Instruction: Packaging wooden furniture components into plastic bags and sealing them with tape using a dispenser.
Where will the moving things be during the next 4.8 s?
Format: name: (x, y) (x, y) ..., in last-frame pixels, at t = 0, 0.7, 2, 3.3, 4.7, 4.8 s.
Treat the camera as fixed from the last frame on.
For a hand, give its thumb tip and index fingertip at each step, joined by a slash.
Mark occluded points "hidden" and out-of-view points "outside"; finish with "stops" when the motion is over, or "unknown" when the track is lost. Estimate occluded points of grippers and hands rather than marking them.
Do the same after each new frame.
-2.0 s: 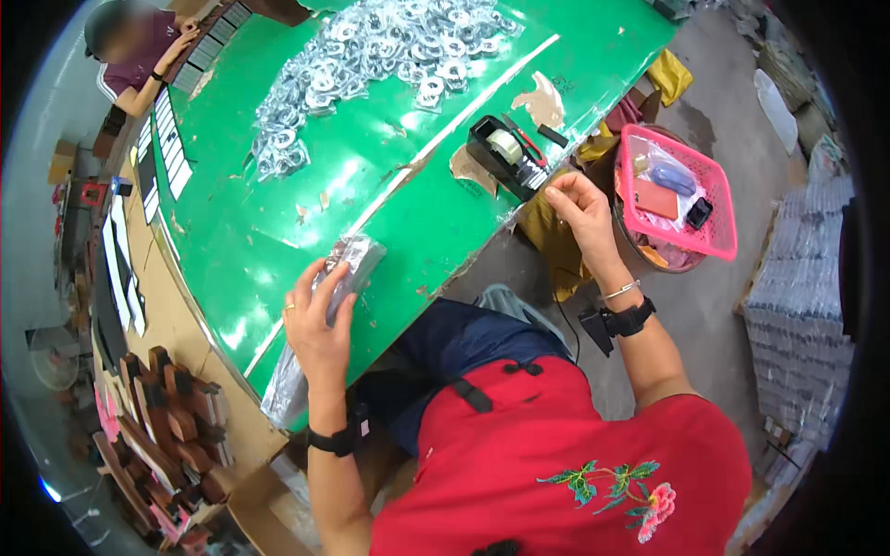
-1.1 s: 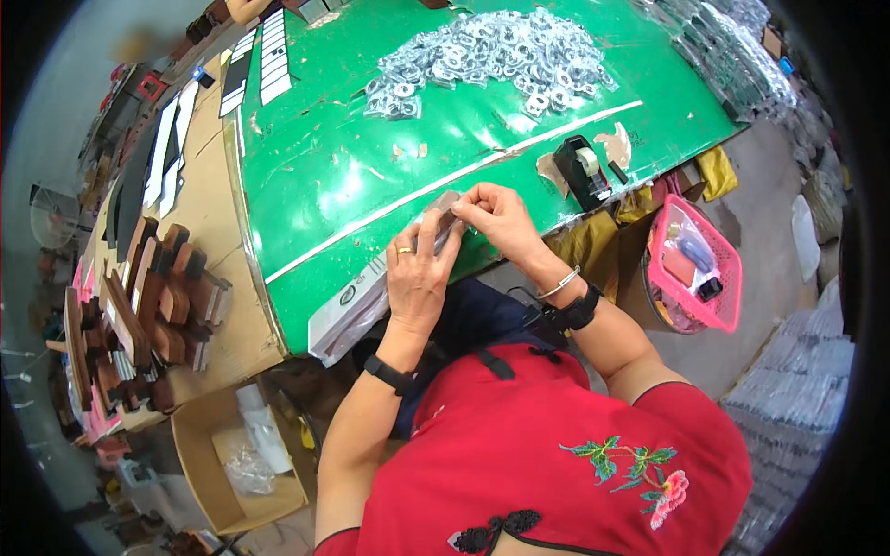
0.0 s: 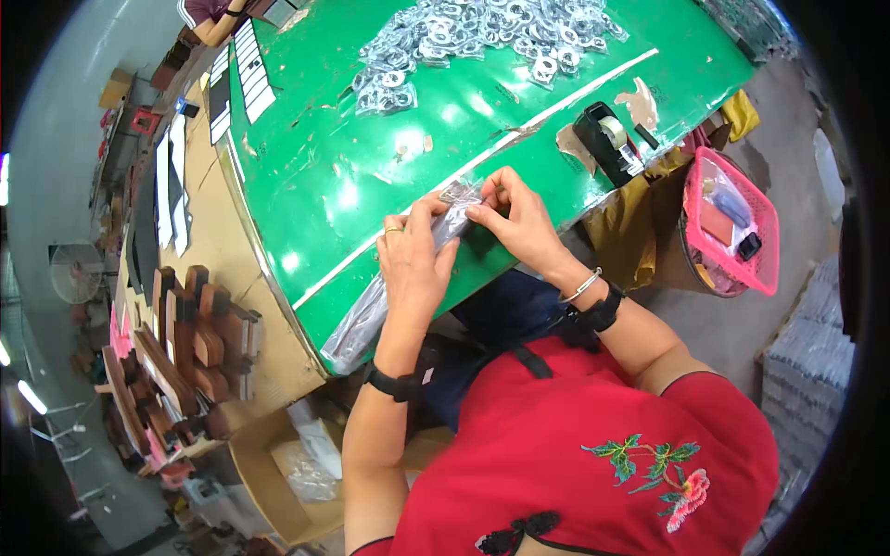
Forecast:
plastic-wrapped wooden parts package: (394, 281) (389, 224) (564, 86) (676, 38) stops
left hand: (450, 246)/(442, 206) (388, 215)/(333, 155) (595, 235)/(564, 169) (624, 457)/(666, 440) (258, 461)/(260, 456) (239, 466)/(241, 462)
right hand: (469, 213)/(485, 196) (496, 204)/(493, 174) (573, 326)/(628, 170) (574, 201)/(564, 196) (438, 329)/(430, 331) (434, 331)/(426, 334)

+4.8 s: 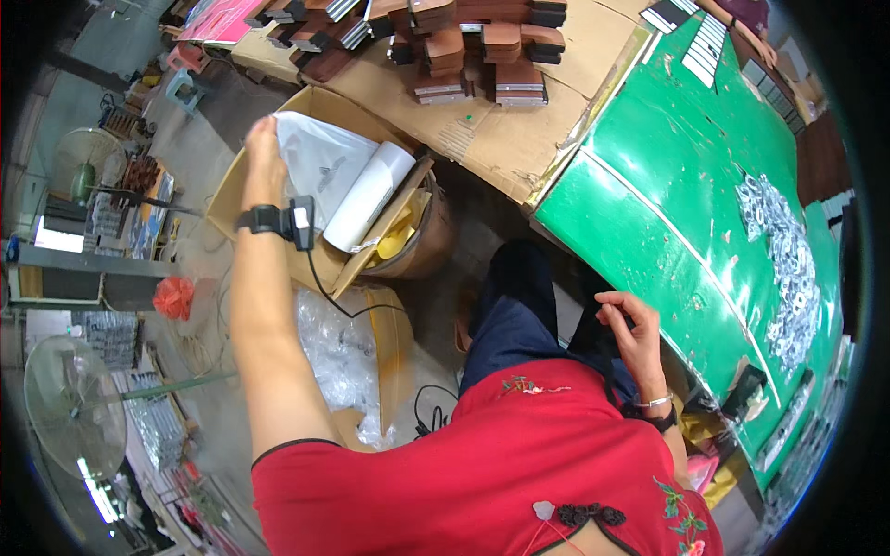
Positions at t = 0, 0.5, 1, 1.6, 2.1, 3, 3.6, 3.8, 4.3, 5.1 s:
roll of plastic bags: (369, 196) (386, 198) (379, 199) (372, 195) (400, 201) stops
small translucent plastic bag: (317, 156) (371, 134) (495, 253) (483, 247) (619, 269) (613, 235) (641, 249) (649, 251) (671, 271) (663, 241)
small translucent plastic bag: hidden hidden (409, 204) (404, 223) (361, 209) (278, 151) (336, 179) stops
left hand: (279, 110)/(286, 110) (323, 107)/(343, 97) (531, 295)/(533, 284) (459, 202)/(456, 202) (355, 132)/(349, 107) (234, 149)/(230, 143) (342, 154)/(340, 136) (578, 238)/(596, 205) (618, 287)/(644, 245) (610, 269)/(628, 222)
right hand: (610, 309)/(602, 301) (592, 287)/(572, 279) (533, 275)/(534, 278) (545, 272)/(549, 274) (704, 283)/(699, 289) (681, 234)/(672, 219) (690, 264)/(691, 245) (688, 268)/(688, 240) (670, 274)/(682, 239) (662, 259)/(664, 218)

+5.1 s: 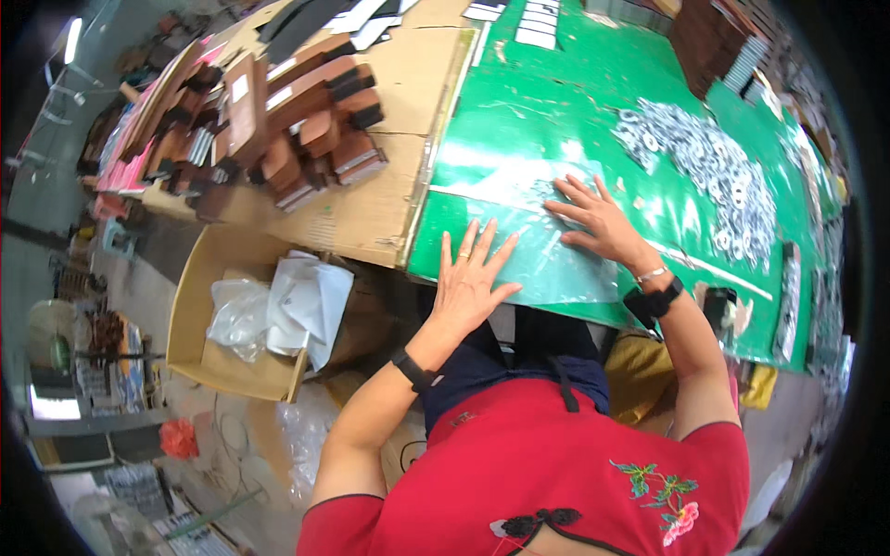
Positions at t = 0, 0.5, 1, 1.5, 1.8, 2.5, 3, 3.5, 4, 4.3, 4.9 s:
small translucent plastic bag: (540, 234) (533, 238) (533, 238) (533, 238) (533, 238) (541, 248) (550, 193) (550, 193) (550, 193) (555, 193) (521, 262)
curved wooden part with white label: (245, 108) (244, 111) (351, 132) (521, 312) (519, 205) (556, 196) (523, 226) (611, 215) (634, 209) (636, 212) (512, 221)
curved brown wooden part: hidden (261, 116) (376, 140) (517, 331) (512, 220) (524, 247) (524, 247) (537, 241) stops
left hand: (510, 279)/(506, 230) (223, 142)/(235, 152) (300, 224)/(273, 167) (446, 284)/(455, 233) (474, 304)/(490, 269) (529, 209)/(529, 199) (370, 182)/(369, 167) (501, 247)/(540, 205) (533, 204)/(536, 148) (537, 189)/(539, 176) (501, 297)/(513, 288)
right hand: (563, 241)/(545, 203) (570, 231)/(558, 201) (525, 214)/(506, 134) (582, 337)/(574, 288) (553, 266)/(571, 218) (572, 283)/(603, 222) (537, 282)/(558, 227) (603, 287)/(644, 244) (622, 278)/(660, 243) (623, 277)/(659, 242) (538, 285)/(563, 220)

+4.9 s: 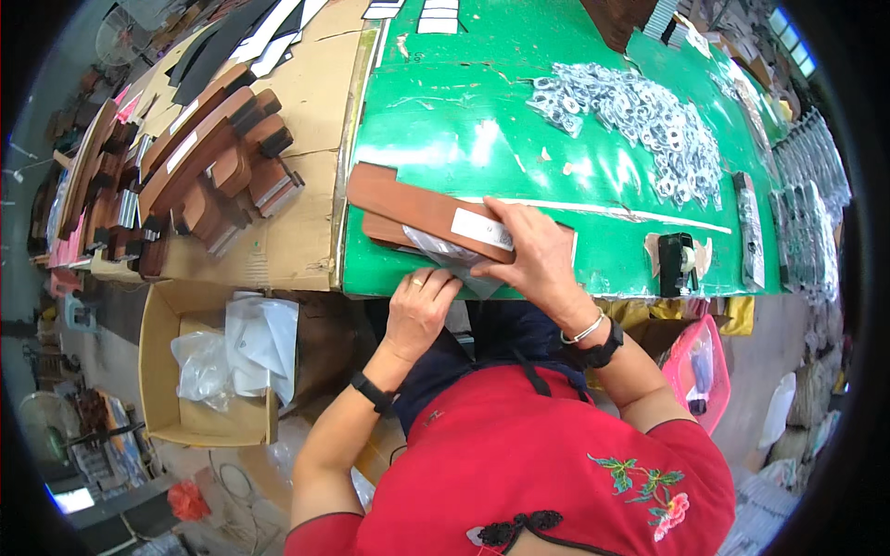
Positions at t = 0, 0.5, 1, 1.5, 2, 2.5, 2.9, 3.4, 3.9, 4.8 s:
small translucent plastic bag: (200, 364) (200, 364) (200, 364) (205, 358) (179, 340) (206, 329) stops
curved wooden part with white label: (438, 215) (447, 230) (487, 184) (495, 192) stops
long clear plastic bag: (211, 396) (211, 396) (211, 396) (211, 396) (211, 396) (209, 378) (170, 375) (168, 421) (344, 333) (396, 283)
left hand: (446, 293)/(455, 282) (416, 308)/(420, 301) (280, 328)/(267, 312) (204, 370)/(183, 362) (178, 363)/(167, 355) (209, 381)/(193, 379) (177, 380)/(166, 378) (172, 412)/(159, 400) (222, 373)/(218, 329) (250, 305)/(253, 297)
right hand: (479, 274)/(491, 203) (487, 262)/(477, 212) (529, 206)/(527, 148) (509, 264)/(499, 245) (469, 289)/(457, 277) (473, 295)/(460, 285) (467, 300)/(455, 291) (338, 366)/(320, 262) (463, 233)/(451, 227) (547, 225)/(542, 214)

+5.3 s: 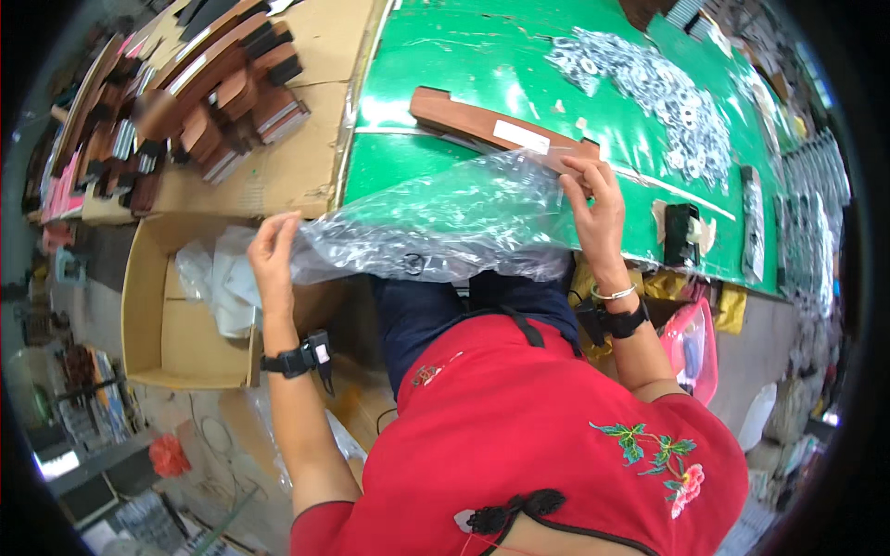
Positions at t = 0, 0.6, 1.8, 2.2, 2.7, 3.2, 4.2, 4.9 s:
curved wooden part with white label: (505, 131) (505, 131) (505, 131) (505, 131) (501, 134) (488, 165) (488, 234) (480, 146)
curved brown wooden part: (508, 151) (508, 151) hidden hidden hidden (491, 144) hidden hidden
long clear plastic bag: (438, 229) (429, 281) (435, 199) (402, 178) (388, 185) (336, 191) (419, 202) (490, 133)
left hand: (300, 224)/(302, 213) (226, 256)/(236, 250) (278, 195)/(262, 177) (339, 171)/(298, 132) (501, 231)/(502, 175) (401, 236)/(403, 205) (579, 275)/(596, 259) (537, 314)/(543, 259)
right hand: (567, 181)/(565, 167) (600, 220)/(597, 222) (592, 190)/(583, 179) (539, 186)/(545, 149) (548, 155)/(558, 128) (536, 198)/(539, 147) (555, 296)/(541, 260) (491, 265)/(504, 201)

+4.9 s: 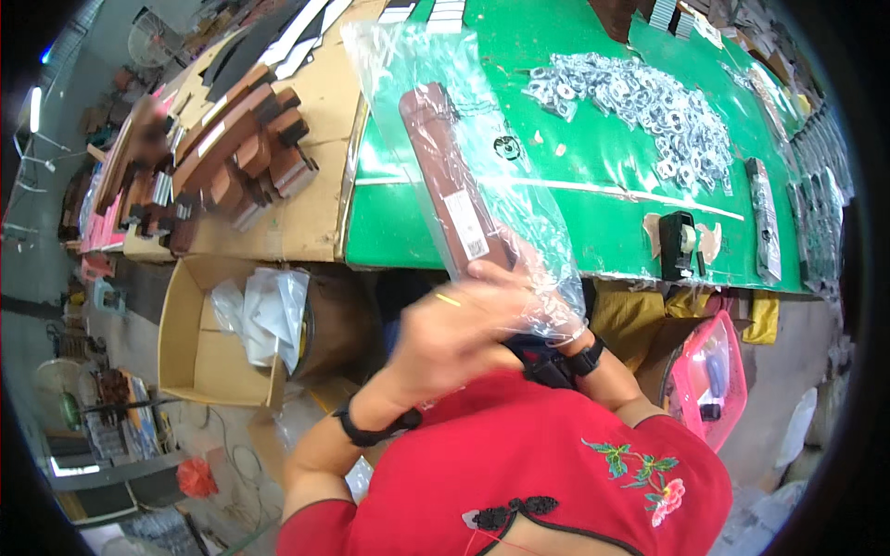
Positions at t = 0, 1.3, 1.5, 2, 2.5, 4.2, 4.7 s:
curved wooden part with white label: (452, 188) (425, 198) (440, 209) (421, 212) (446, 240) (462, 233) (462, 233)
long clear plastic bag: (466, 174) (485, 170) (492, 187) (478, 175) (473, 178) (427, 202) (427, 202)
left hand: (498, 336)/(497, 284) (393, 168)/(389, 162) (410, 180)/(397, 176) (379, 191)/(385, 185) (435, 236)/(450, 237) (488, 193)/(487, 167) (484, 191)/(480, 167)
right hand: (474, 296)/(481, 235) (573, 189)/(550, 151) (581, 216)/(556, 192) (494, 248)/(486, 185) (489, 254)/(467, 200) unknown

